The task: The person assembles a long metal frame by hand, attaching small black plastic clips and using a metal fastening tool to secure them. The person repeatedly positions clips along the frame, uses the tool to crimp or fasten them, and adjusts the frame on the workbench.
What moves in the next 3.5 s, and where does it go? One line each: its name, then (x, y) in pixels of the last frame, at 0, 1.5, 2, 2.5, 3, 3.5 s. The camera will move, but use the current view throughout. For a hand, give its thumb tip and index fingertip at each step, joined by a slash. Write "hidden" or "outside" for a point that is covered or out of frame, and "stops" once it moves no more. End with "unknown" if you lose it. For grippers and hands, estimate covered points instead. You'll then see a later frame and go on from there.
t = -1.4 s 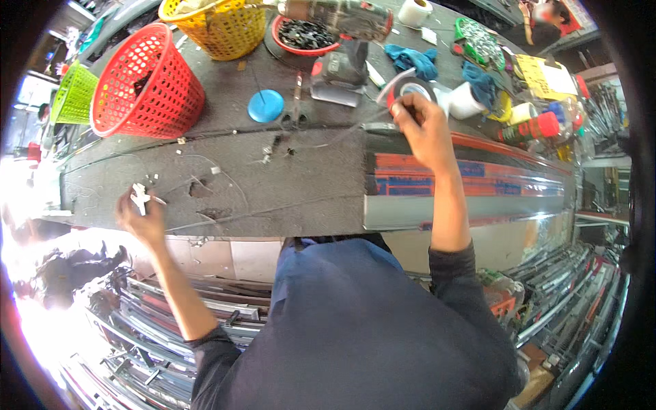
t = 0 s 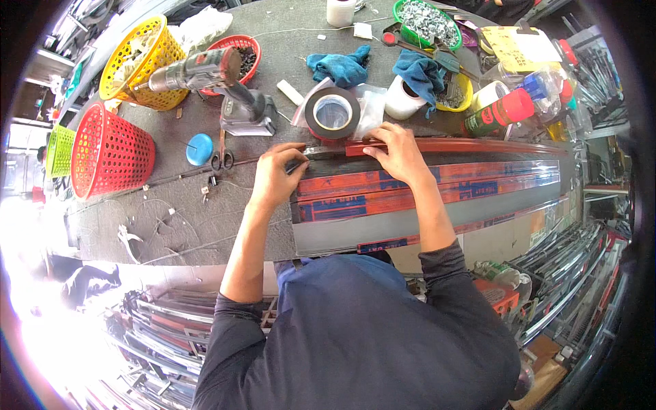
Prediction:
right hand: (368, 151)/(370, 139) (363, 164)/(369, 154) (363, 163)/(369, 152) (362, 164)/(368, 152) (358, 159)/(362, 148) (344, 166)/(342, 152)

